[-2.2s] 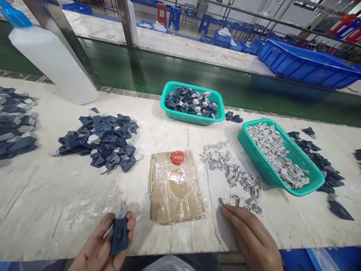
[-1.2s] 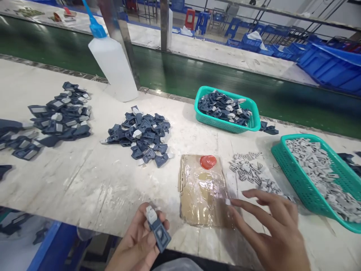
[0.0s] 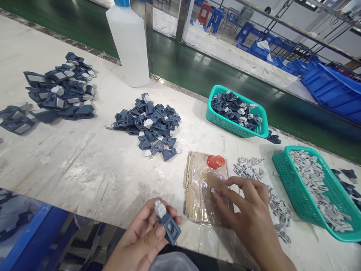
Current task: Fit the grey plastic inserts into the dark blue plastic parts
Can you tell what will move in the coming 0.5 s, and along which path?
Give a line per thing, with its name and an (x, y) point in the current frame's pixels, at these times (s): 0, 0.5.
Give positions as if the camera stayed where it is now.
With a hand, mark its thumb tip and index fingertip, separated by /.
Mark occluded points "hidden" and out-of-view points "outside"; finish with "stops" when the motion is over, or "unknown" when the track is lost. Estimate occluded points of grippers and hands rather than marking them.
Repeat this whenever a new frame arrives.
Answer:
dark blue plastic part: (169, 225) (181, 221)
small grey plastic insert: (213, 190) (222, 187)
left hand: (168, 222)/(164, 202) (178, 218)/(178, 204)
right hand: (222, 193)/(219, 191) (226, 190)/(226, 187)

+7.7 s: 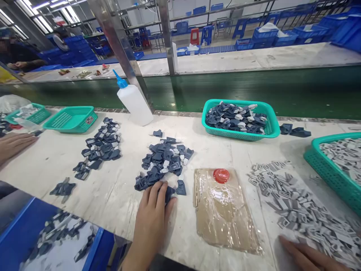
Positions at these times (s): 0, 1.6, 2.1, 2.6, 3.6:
dark blue plastic part: (168, 193) hidden hidden (161, 262) (170, 250)
small grey plastic insert: hidden (278, 241) (222, 210) (223, 208) (238, 212)

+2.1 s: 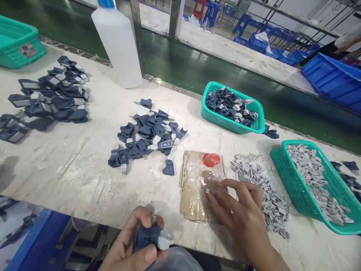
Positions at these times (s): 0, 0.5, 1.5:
dark blue plastic part: hidden (142, 248) (157, 235)
small grey plastic insert: (208, 191) (209, 190) (231, 194)
right hand: (215, 194)/(212, 193) (216, 194)/(213, 191) (238, 201)/(240, 193)

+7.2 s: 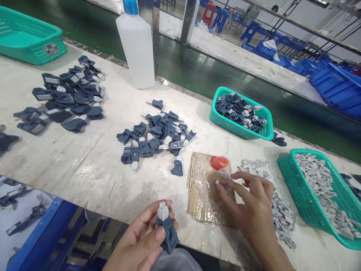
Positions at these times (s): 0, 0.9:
dark blue plastic part: (167, 230) (180, 222)
left hand: (167, 221)/(165, 201) (180, 219)/(176, 206)
right hand: (222, 184)/(222, 184) (223, 196)/(224, 191)

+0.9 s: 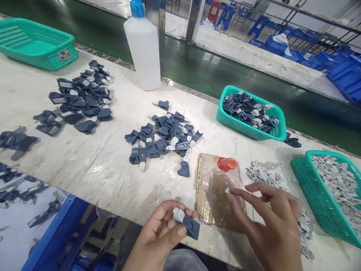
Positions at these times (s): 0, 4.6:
left hand: (187, 220)/(183, 207) (112, 257)/(150, 235)
right hand: (232, 198)/(232, 193) (229, 181)/(226, 179)

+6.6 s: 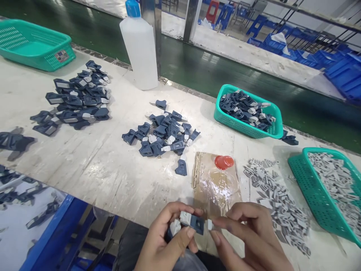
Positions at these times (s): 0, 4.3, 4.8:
dark blue plastic part: (193, 222) (93, 131) (93, 131)
small grey plastic insert: hidden (219, 177) (227, 175)
right hand: (219, 230)/(217, 222) (225, 178)/(224, 177) (233, 179)/(232, 176)

